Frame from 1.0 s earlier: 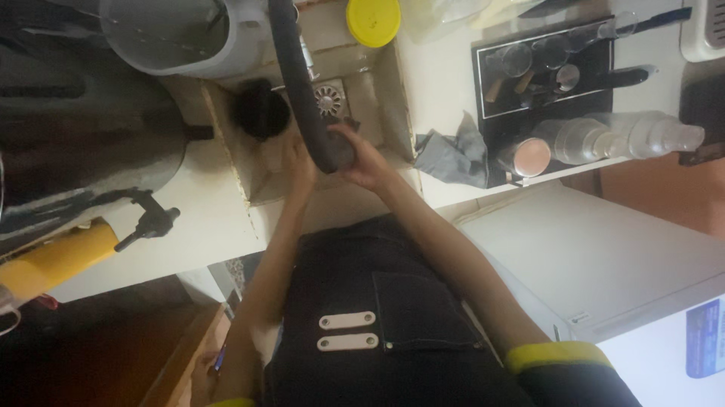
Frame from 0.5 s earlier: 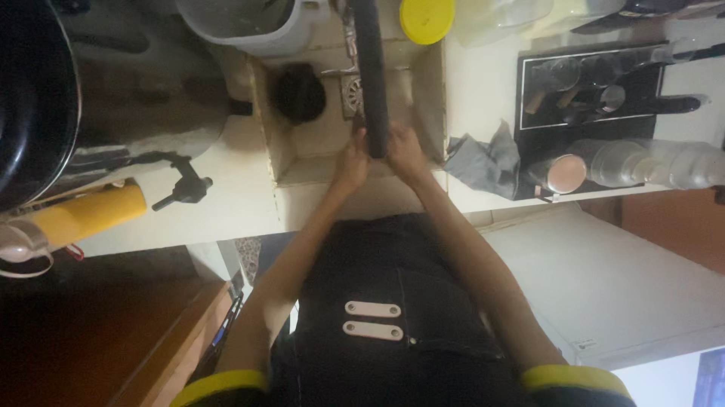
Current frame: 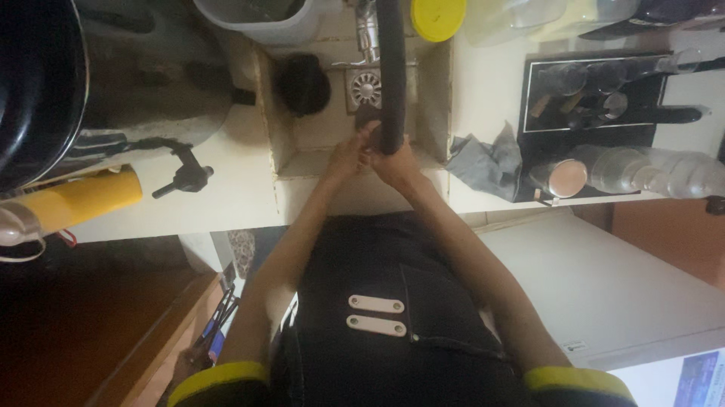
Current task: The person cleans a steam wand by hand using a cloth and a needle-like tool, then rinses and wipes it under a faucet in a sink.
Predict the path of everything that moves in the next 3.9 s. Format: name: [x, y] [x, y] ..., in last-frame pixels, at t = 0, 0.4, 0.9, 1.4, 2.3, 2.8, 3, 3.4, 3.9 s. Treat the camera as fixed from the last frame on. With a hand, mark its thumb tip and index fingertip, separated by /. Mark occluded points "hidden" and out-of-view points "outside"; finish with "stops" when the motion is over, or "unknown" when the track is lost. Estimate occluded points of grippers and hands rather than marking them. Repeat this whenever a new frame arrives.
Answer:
grey cloth: [487, 164] [487, 164] [487, 164] [448, 171] [442, 193] [435, 208] [480, 244] [724, 264] outside
left hand: [367, 136]/[374, 130] [370, 143]/[375, 149] [389, 157]/[389, 162] [412, 196]/[419, 170] [397, 187]/[400, 147] [398, 212]/[395, 194] [450, 222]/[453, 213] outside outside
right hand: [364, 147]/[366, 135] [402, 131]/[396, 136] [420, 142]/[423, 145] [434, 188]/[431, 177] [486, 188]/[487, 174] [468, 221]/[478, 201] [493, 263]/[495, 246] outside outside

